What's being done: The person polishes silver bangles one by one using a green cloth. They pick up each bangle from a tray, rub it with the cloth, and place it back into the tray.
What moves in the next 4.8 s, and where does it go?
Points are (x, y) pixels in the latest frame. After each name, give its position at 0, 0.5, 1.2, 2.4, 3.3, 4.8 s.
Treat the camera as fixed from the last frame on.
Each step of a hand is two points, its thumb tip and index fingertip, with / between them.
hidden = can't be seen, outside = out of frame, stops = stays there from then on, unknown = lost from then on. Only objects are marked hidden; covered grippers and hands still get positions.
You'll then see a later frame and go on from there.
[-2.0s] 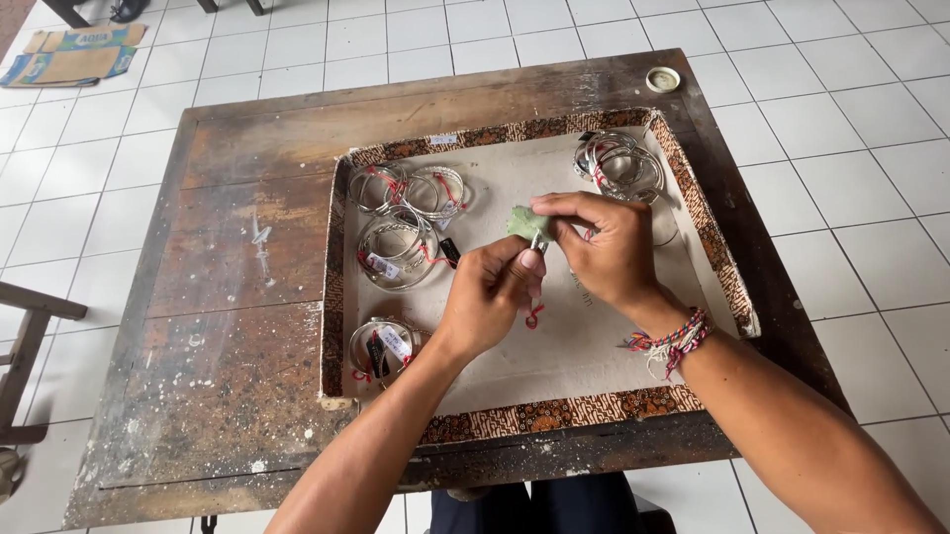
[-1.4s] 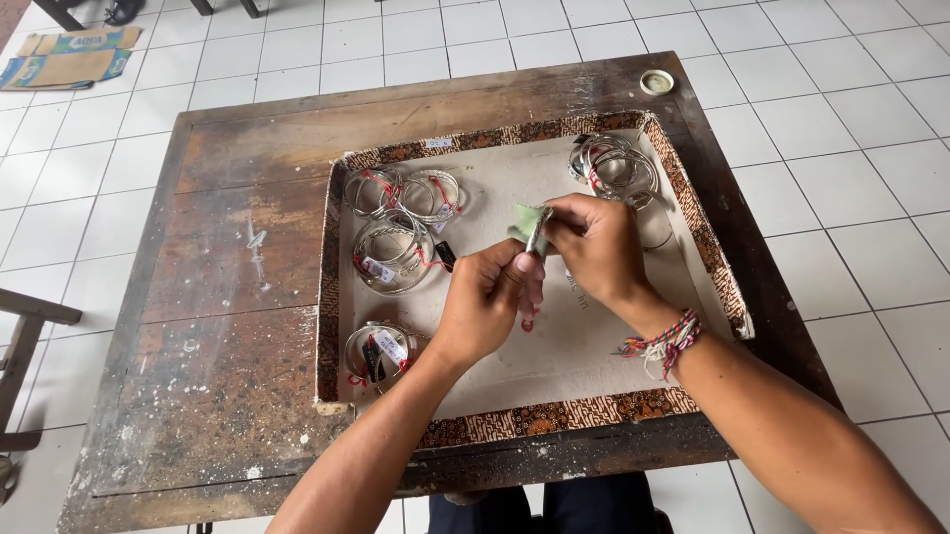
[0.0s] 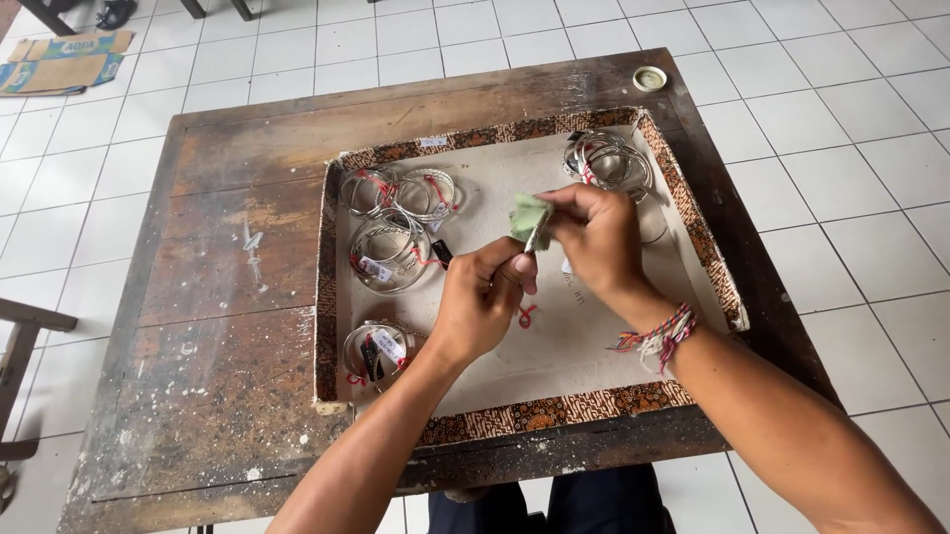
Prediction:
green polishing cloth: (530, 220) (525, 231) (535, 221) (533, 217) (546, 265) (544, 274)
silver bangle with tags: (534, 233) (533, 246) (527, 222) (539, 228) (513, 257) (516, 257)
left hand: (527, 257)/(534, 280) (528, 256)/(543, 280) (515, 244)/(536, 257) (526, 253)/(541, 269) (492, 234)/(500, 260) (495, 245)/(500, 273)
right hand: (541, 217)/(532, 201) (542, 222)/(523, 227) (540, 212)/(535, 204) (550, 199)/(533, 190) (530, 251)/(540, 267) (533, 249)/(536, 267)

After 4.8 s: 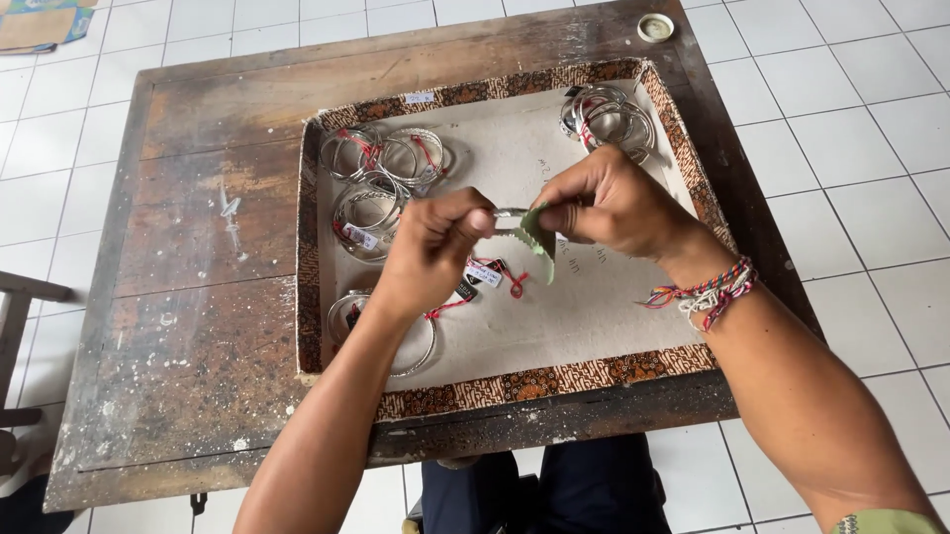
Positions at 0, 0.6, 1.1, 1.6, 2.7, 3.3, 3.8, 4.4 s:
green polishing cloth: (539, 240) (543, 237) (554, 214) (536, 226) (531, 246) (538, 252) (547, 225) (540, 226)
silver bangle with tags: (509, 223) (508, 216) (513, 201) (515, 220) (509, 230) (505, 234) (511, 220) (509, 216)
left hand: (487, 210)/(492, 240) (481, 203)/(488, 234) (467, 199)/(483, 235) (503, 220)/(501, 240) (496, 232)/(501, 238) (510, 266)/(512, 272) (491, 215)/(483, 255) (496, 209)/(492, 248)
right hand: (527, 214)/(531, 233) (531, 207)/(534, 233) (546, 181)/(536, 202) (521, 206)/(540, 232) (512, 226)/(511, 240) (512, 237)/(532, 262) (534, 200)/(542, 231) (532, 198)/(531, 225)

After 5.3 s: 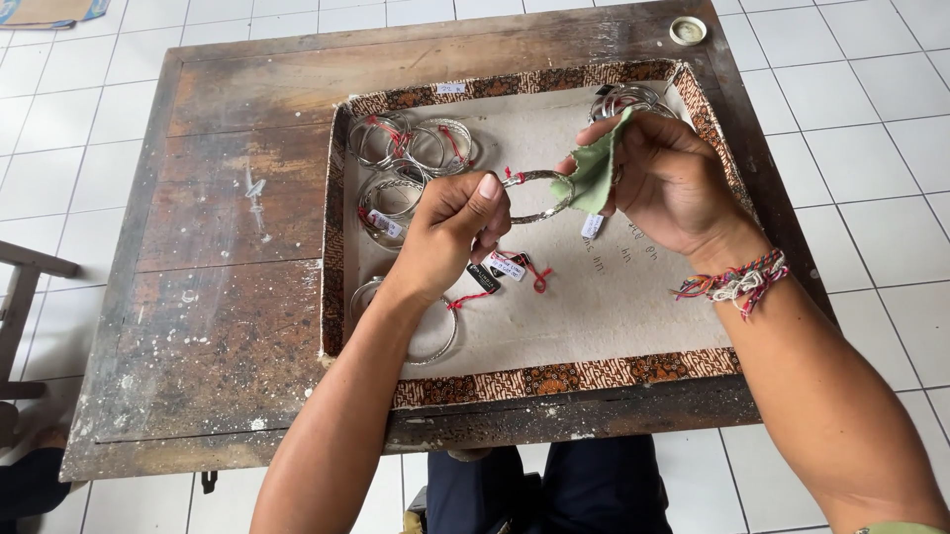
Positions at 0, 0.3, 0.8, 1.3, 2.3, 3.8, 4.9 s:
green polishing cloth: (594, 171) (590, 180) (585, 194) (563, 244) (578, 223) stops
silver bangle with tags: (534, 196) (538, 200) (538, 197) (544, 219) (549, 211) stops
left hand: (496, 177)/(498, 229) (504, 180)/(504, 232) (505, 180)/(510, 231) (541, 228)/(524, 248) (526, 213)/(505, 255) (523, 207)/(495, 257) (516, 195)/(499, 251)
right hand: (628, 125)/(578, 128) (612, 154)/(562, 131) (586, 169)/(570, 184) (543, 219)/(558, 246) (578, 185)/(580, 225) (580, 188)/(584, 238) (574, 180)/(580, 231)

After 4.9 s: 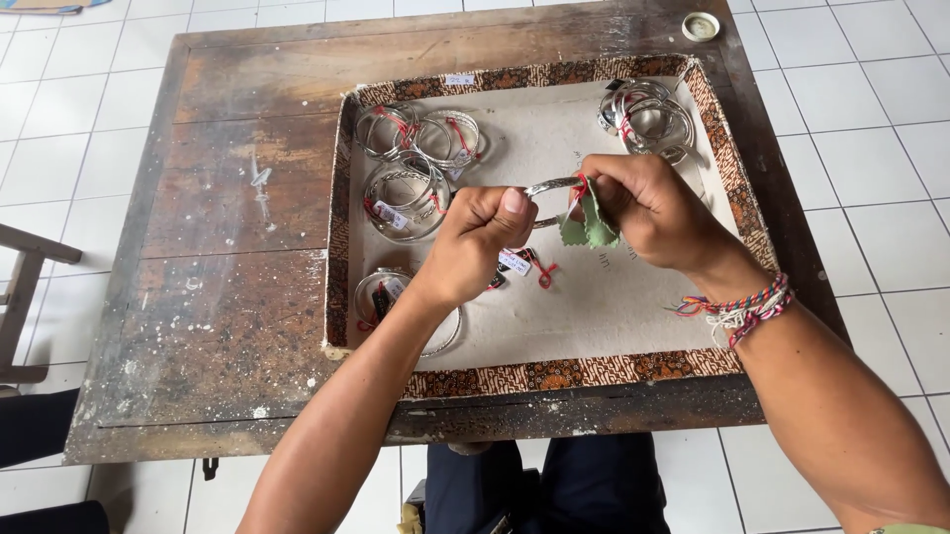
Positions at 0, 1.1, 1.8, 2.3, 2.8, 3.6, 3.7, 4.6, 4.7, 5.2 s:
green polishing cloth: (588, 221) (579, 228) (578, 231) (567, 188) (553, 175) (625, 137) (667, 136) (772, 67) (748, 83) (561, 191)
silver bangle with tags: (554, 202) (547, 209) (548, 212) (548, 194) (551, 194) (597, 153) (638, 147) (657, 129) stops
wide silver cuff bangle: (383, 297) (383, 297) (383, 297) (383, 297) (383, 297) hidden hidden (404, 293) (402, 299) (489, 216)
left hand: (524, 189)/(506, 246) (529, 188)/(507, 252) (538, 198)/(507, 251) (529, 184)/(528, 250) (543, 192)/(548, 249) (486, 148)/(519, 168) (443, 128)/(473, 148) (357, 276)/(410, 263) (362, 270)/(384, 271) (463, 209)/(471, 194)
right hand: (584, 176)/(588, 227) (574, 180)/(583, 234) (575, 184)/(584, 234) (576, 166)/(559, 172) (570, 165)/(554, 152) (620, 129)/(631, 111) (655, 130)/(670, 112) (808, 47)/(809, 56) (780, 59)/(785, 73) (574, 162)/(590, 202)

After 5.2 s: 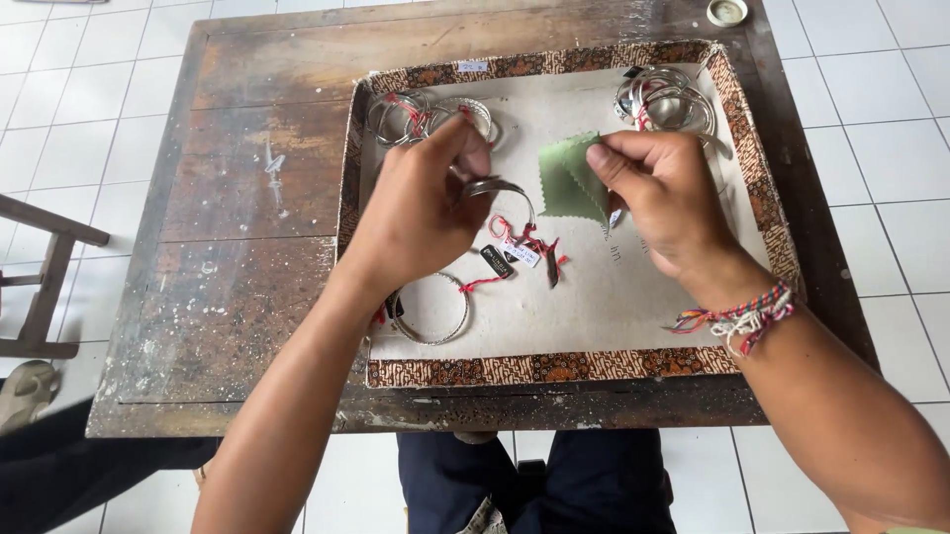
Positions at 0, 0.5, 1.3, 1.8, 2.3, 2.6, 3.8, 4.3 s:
green polishing cloth: (572, 179) (536, 179) (568, 168) (537, 203) (565, 162) (587, 119) (568, 137) (566, 157)
wide silver cuff bangle: (496, 203) (531, 204) (521, 209) (518, 221) (543, 182) (552, 167) (554, 167) (556, 177)
left hand: (472, 197)/(480, 181) (517, 191)/(510, 156) (500, 181)/(521, 162) (495, 185)/(513, 161) (515, 171)/(533, 180) (523, 175)/(531, 181) (543, 191)/(547, 206) (559, 200)/(550, 221)
right hand: (586, 151)/(601, 192) (572, 152)/(538, 153) (582, 156)/(574, 171) (546, 206)/(542, 213) (593, 181)/(573, 177) (627, 127)/(598, 145) (585, 153)/(575, 140) (573, 157)/(580, 169)

